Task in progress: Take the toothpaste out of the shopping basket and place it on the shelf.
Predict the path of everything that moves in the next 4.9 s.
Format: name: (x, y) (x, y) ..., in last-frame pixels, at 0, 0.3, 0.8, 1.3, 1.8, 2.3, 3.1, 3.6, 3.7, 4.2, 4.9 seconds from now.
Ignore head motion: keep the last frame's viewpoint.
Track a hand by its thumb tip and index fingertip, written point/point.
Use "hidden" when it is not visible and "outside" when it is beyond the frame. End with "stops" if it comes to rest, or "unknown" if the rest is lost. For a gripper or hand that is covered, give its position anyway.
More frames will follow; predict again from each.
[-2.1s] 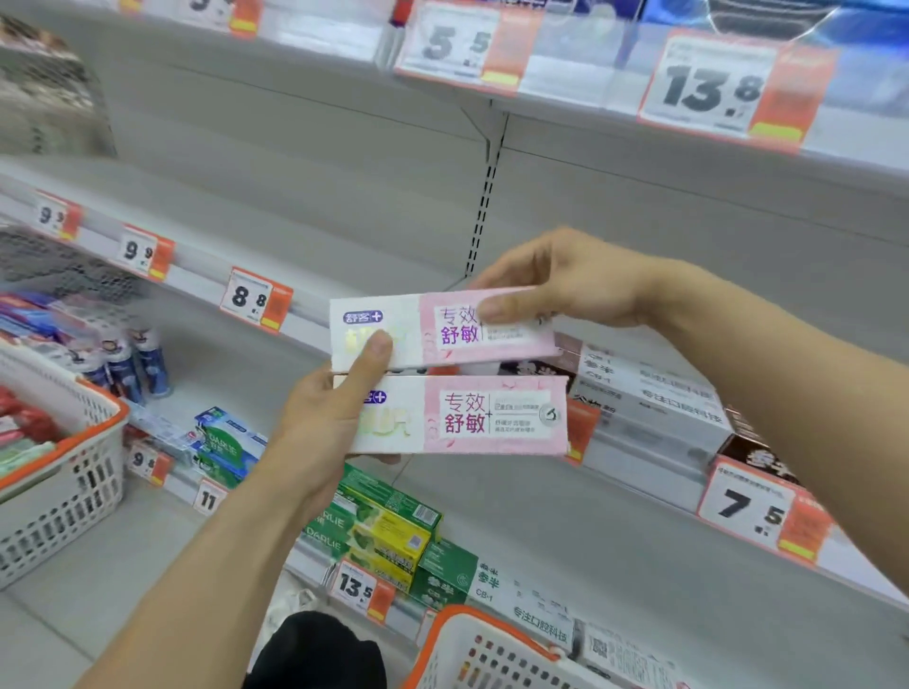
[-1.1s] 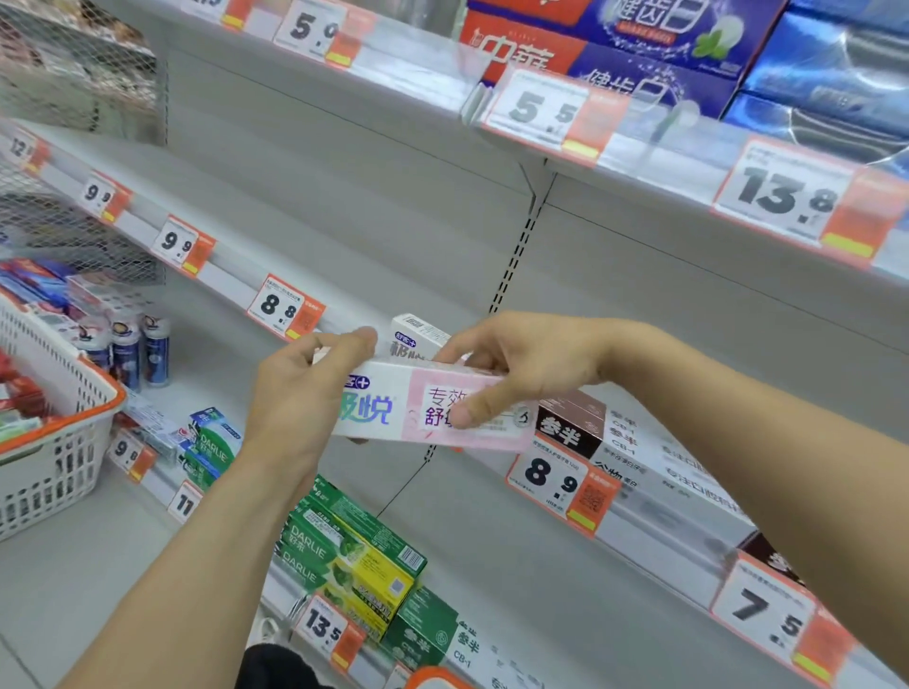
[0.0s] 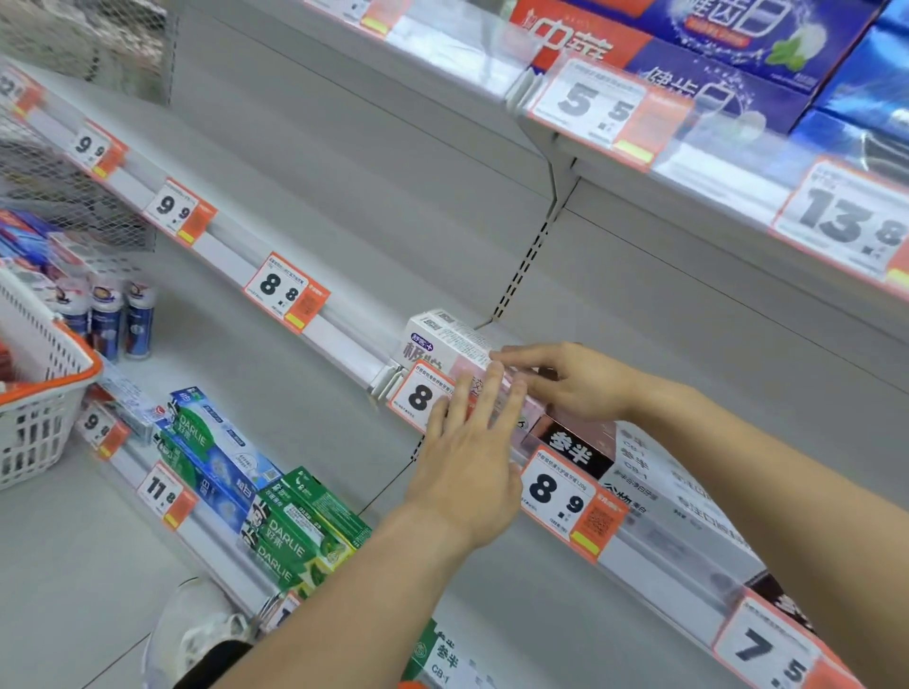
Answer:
pink and white toothpaste box: hidden hidden hidden outside outside outside outside outside outside outside (787, 606)
pink and white toothpaste box: hidden hidden hidden outside outside outside outside outside outside outside (637, 602)
left hand: (516, 455)/(518, 368) (513, 459)/(518, 373) outside outside outside outside outside outside outside outside (691, 632)/(642, 558)
right hand: (512, 377)/(486, 358) (532, 372)/(517, 350) outside outside outside outside outside outside outside outside (771, 482)/(708, 419)

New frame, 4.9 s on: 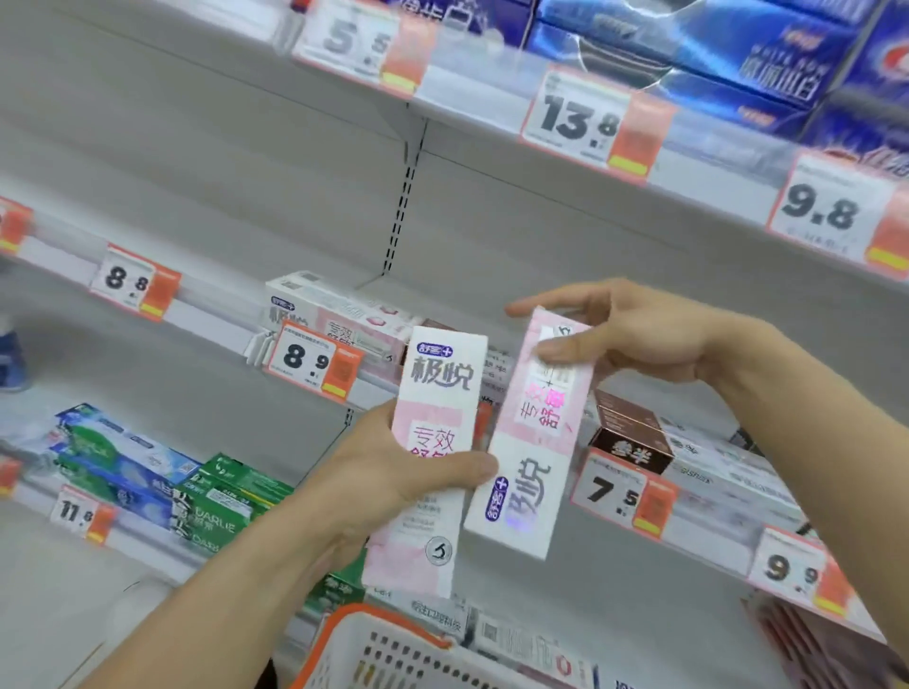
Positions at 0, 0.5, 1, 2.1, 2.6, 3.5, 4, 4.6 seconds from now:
pink and white toothpaste box: (533, 433) (408, 261) (367, 276) (344, 262) stops
pink and white toothpaste box: (426, 462) (385, 433) (385, 402) (367, 377) (384, 315) (395, 393) (410, 225) (378, 273)
left hand: (494, 478)/(472, 437) (411, 404)/(397, 399) (410, 376)/(390, 366) (383, 351)/(355, 349) (391, 309)/(367, 310) (427, 356)/(430, 335) (422, 323)/(416, 293) (429, 334)/(420, 307)
right hand: (550, 351)/(515, 314) (434, 268)/(456, 261) (413, 286)/(413, 270) (411, 266)/(408, 263) (433, 374)/(419, 324) (431, 364)/(416, 295) (430, 240)/(465, 235) (408, 299)/(399, 290)

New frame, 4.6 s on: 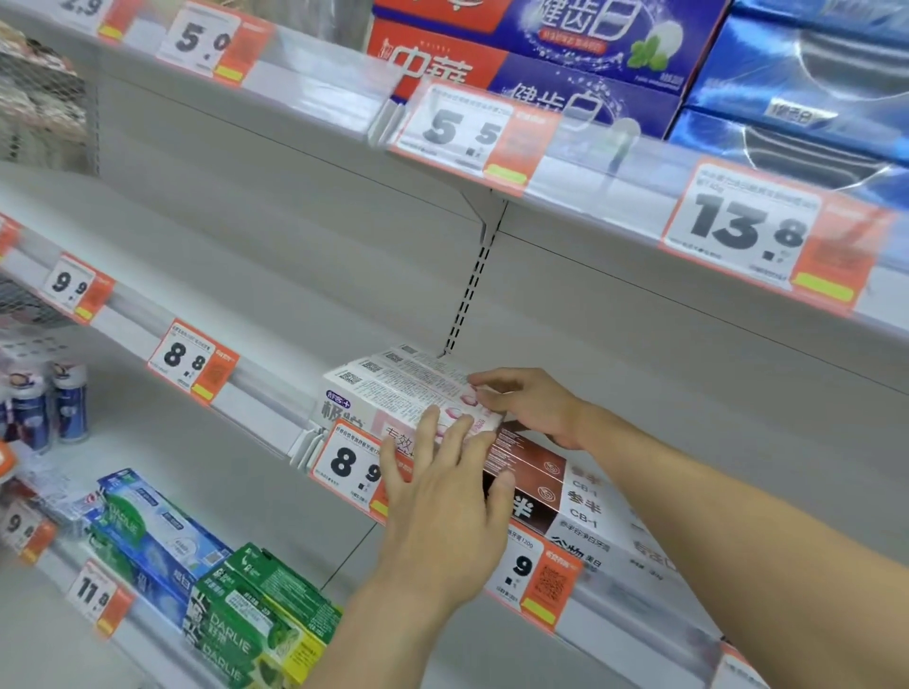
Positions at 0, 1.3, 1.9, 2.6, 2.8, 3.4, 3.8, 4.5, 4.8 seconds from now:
left hand: (508, 461)/(494, 416) outside outside outside outside outside outside outside outside
right hand: (476, 396)/(465, 383) outside outside outside outside outside outside outside outside

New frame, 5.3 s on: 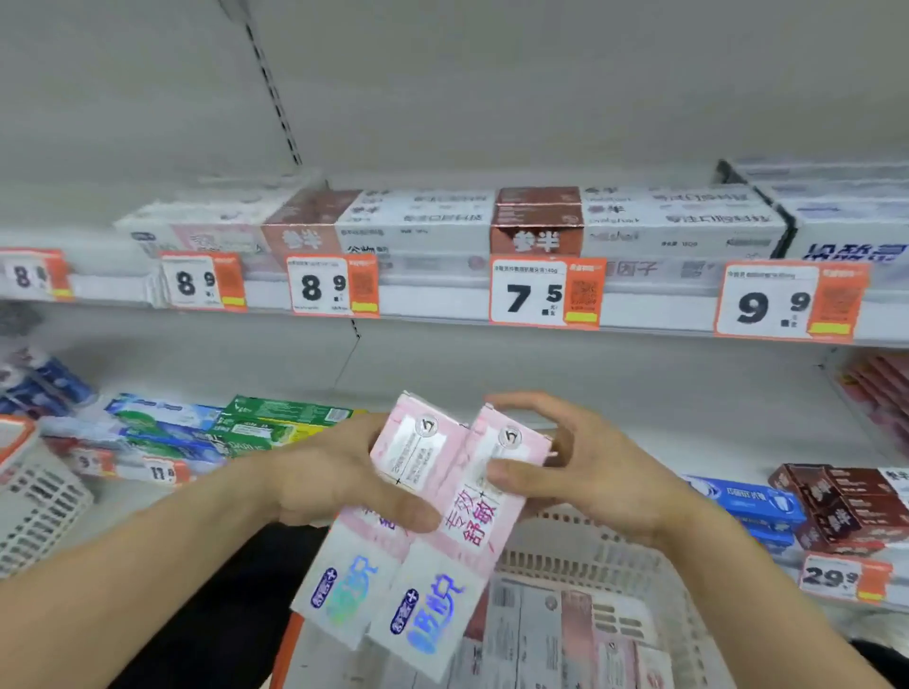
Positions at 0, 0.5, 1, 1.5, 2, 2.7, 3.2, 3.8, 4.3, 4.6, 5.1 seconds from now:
pink and white toothpaste box: (460, 540) (69, 185) (134, 100) (157, 137) outside stops
pink and white toothpaste box: (381, 520) (210, 345) (230, 342) (242, 339) (257, 335) (243, 259) (255, 286) (204, 255) (229, 250) (246, 283) (176, 150)
left hand: (422, 533)/(452, 474) (214, 283)/(218, 280) (241, 285)/(241, 289) (249, 276)/(251, 282) (245, 278)/(259, 283) (214, 223)/(239, 218) (270, 232)/(226, 198) (126, 207)/(184, 187) (183, 210)/(216, 209) (249, 226)/(265, 209) (142, 224)/(107, 213)
right hand: (495, 479)/(484, 415) (378, 176)/(376, 121) (258, 105)/(296, 79) (295, 167)/(306, 129) (241, 132)/(242, 126) (279, 227)/(295, 248) (272, 267)/(269, 214) (231, 237)/(236, 209) (246, 260)/(272, 203) (251, 209)/(222, 157) (236, 124)/(256, 82)

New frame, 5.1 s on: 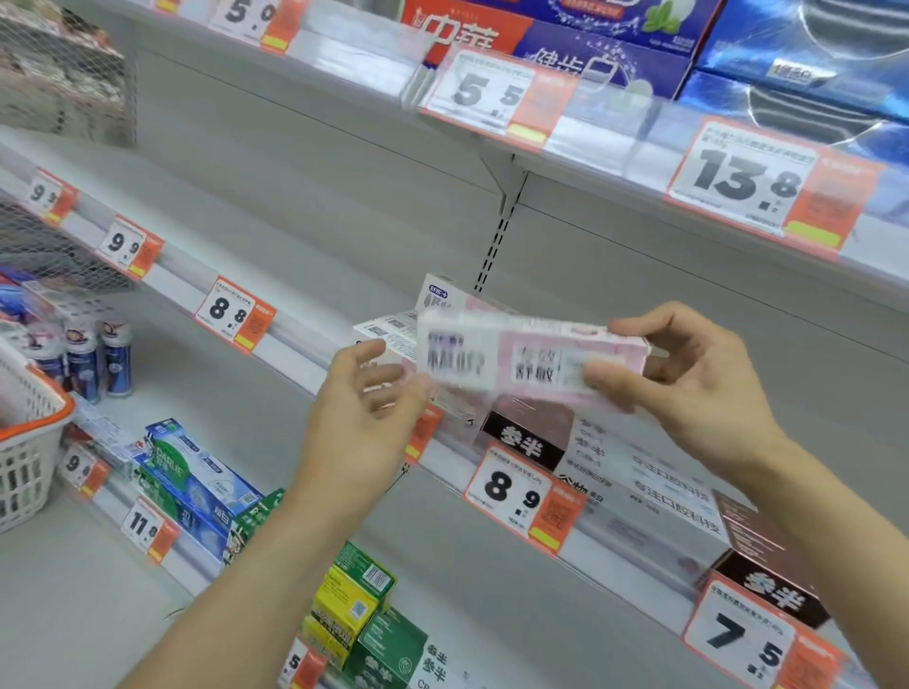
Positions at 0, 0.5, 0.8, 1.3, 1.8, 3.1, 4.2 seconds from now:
pink and white toothpaste box: (528, 362) (474, 328) (470, 323) (467, 324) stops
left hand: (425, 378)/(387, 342) (493, 424)/(491, 372) (487, 437)/(493, 372) (483, 439)/(491, 372) (483, 439)/(491, 371) outside outside
right hand: (596, 374)/(616, 344) (502, 343)/(515, 325) (500, 341)/(504, 307) (502, 357)/(503, 312) (505, 359)/(502, 311) outside outside

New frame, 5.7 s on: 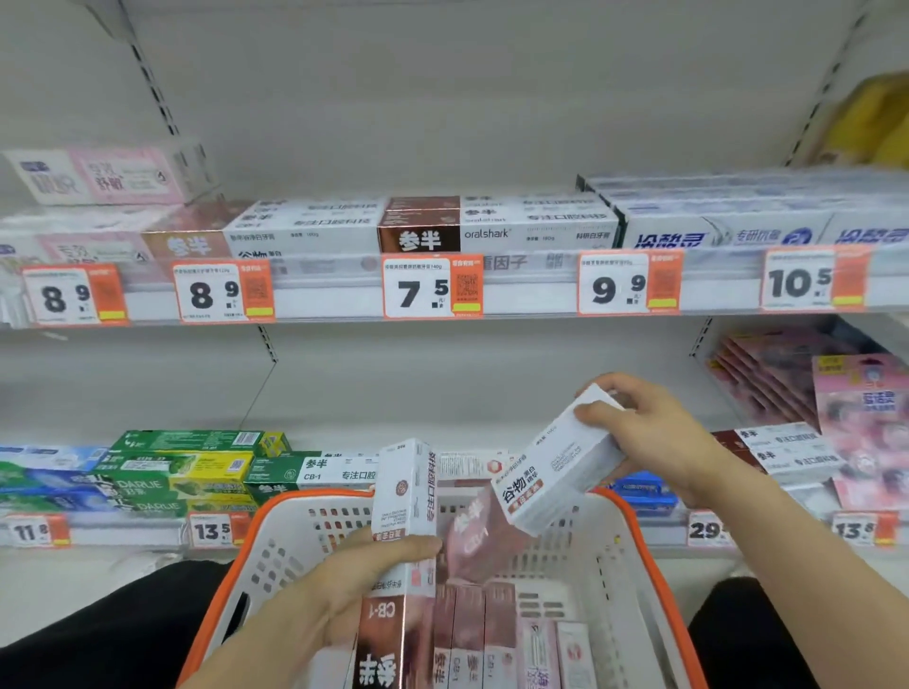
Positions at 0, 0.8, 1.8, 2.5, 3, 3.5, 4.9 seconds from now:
rose-gold and white CB-1 toothpaste box: (537, 483) (555, 451) (303, 180) (300, 196) stops
rose-gold and white CB-1 toothpaste box: (399, 568) (307, 415) (243, 317) (257, 309) (325, 288) (362, 254) (310, 128)
left hand: (452, 550)/(444, 535) (386, 445)/(400, 387) (281, 267)/(265, 273) (307, 270)/(297, 262) (356, 309)/(361, 278) (281, 282)/(320, 310) (287, 252)/(286, 223)
right hand: (582, 407)/(576, 402) (646, 486)/(608, 452) (333, 181)/(328, 143) (304, 223)/(286, 172) (385, 226)/(398, 231) (481, 262)/(449, 215) (350, 134)/(350, 99)

